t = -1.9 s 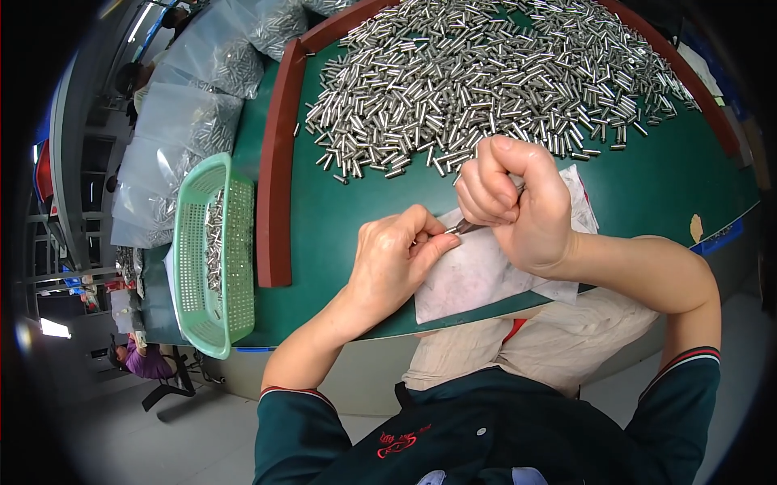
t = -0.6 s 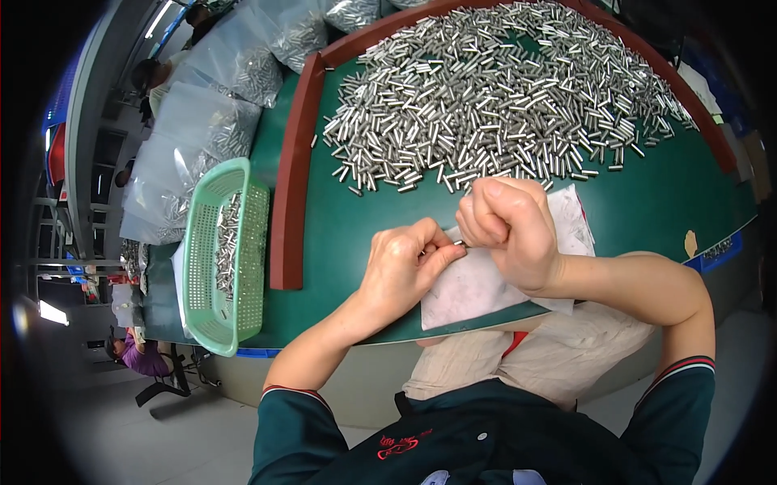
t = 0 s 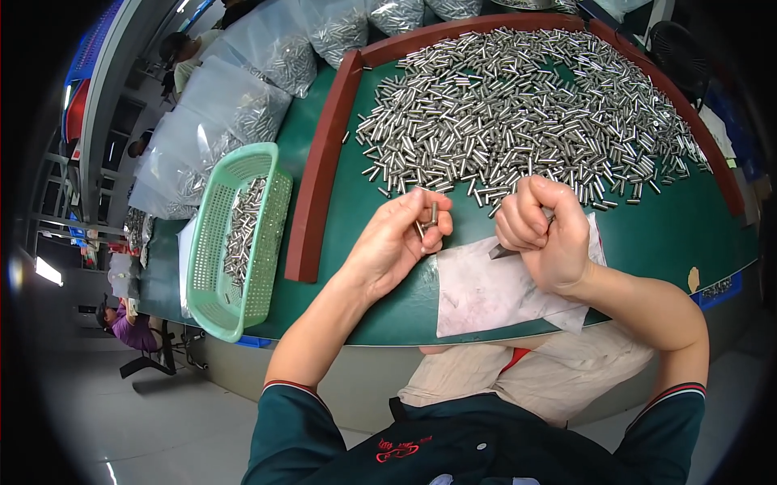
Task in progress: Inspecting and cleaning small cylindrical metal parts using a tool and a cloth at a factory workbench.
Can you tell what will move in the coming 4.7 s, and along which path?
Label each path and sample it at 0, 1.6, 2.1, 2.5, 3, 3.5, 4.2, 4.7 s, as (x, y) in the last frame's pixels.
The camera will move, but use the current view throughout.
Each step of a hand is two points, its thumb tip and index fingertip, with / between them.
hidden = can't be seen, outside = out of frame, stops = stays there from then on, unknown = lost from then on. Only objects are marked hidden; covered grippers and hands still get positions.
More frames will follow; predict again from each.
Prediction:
small steel cylinder: hidden (484, 260) (483, 260) (483, 261) (485, 260) (485, 258) (451, 218) hidden
left hand: (414, 186)/(439, 210) (472, 266)/(466, 261) (467, 266)/(463, 264) (469, 266)/(464, 265) (470, 265)/(463, 268) (471, 264)/(465, 265) (444, 217)/(455, 212) (440, 192)/(426, 203)

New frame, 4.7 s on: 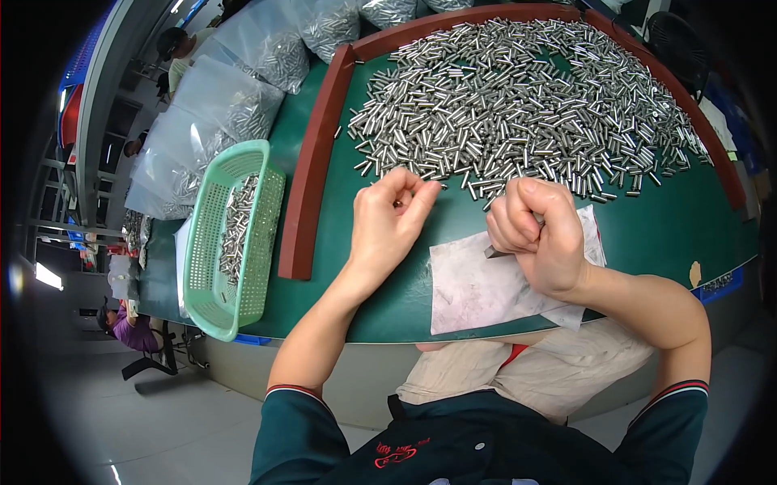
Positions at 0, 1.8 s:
left hand: (432, 185)/(419, 197) (460, 258)/(454, 259)

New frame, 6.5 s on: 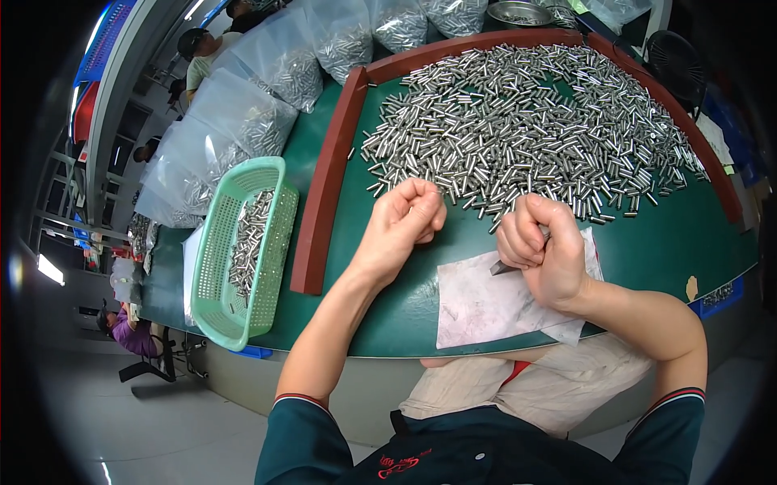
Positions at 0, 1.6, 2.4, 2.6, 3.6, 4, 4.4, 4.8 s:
small steel cylinder: hidden (459, 238) (480, 271) (480, 271) hidden hidden hidden hidden
small steel cylinder: hidden hidden hidden hidden hidden (407, 209) (482, 257) (488, 265)
handful of small steel cylinders: hidden (422, 250) (442, 277) (442, 277) hidden hidden (439, 271) (449, 279)
left hand: (435, 199)/(434, 206) (454, 246)/(447, 244) (472, 277)/(460, 275) (472, 278)/(460, 275) (386, 187)/(403, 212) (397, 214)/(396, 202) (472, 265)/(465, 262) (476, 272)/(472, 266)
right hand: (524, 200)/(540, 246) (525, 195)/(539, 244) (532, 194)/(541, 244) (531, 195)/(541, 245) (529, 202)/(540, 249) (526, 201)/(538, 248) (538, 196)/(548, 246) (540, 187)/(549, 239)

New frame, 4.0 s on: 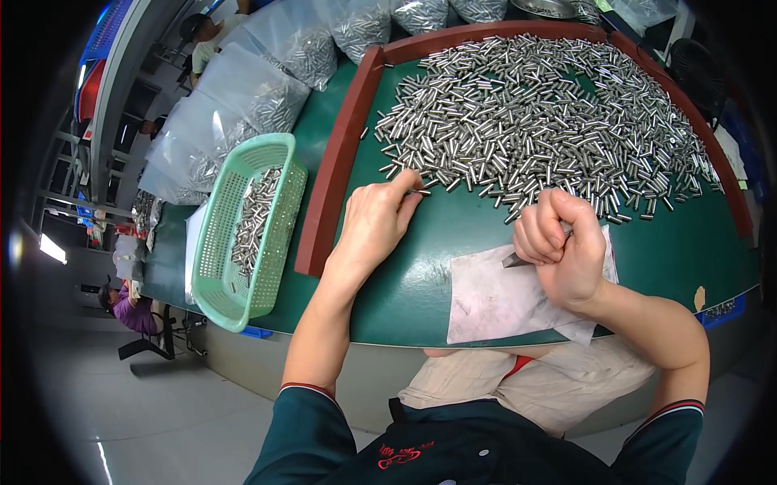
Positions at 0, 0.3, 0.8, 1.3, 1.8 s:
pointed metal deburring tool: (516, 259) (524, 256) (531, 252) stops
small steel cylinder: (424, 192) (499, 247) (504, 255) (505, 254) (505, 245)
left hand: (413, 197)/(413, 184) (488, 255)/(481, 251) (491, 262)/(488, 255) (493, 261)/(487, 257) (488, 245)/(481, 245)
right hand: (551, 193)/(559, 242) (564, 189)/(570, 241) (566, 180)/(571, 234) (559, 185)/(564, 238) (553, 187)/(560, 236)

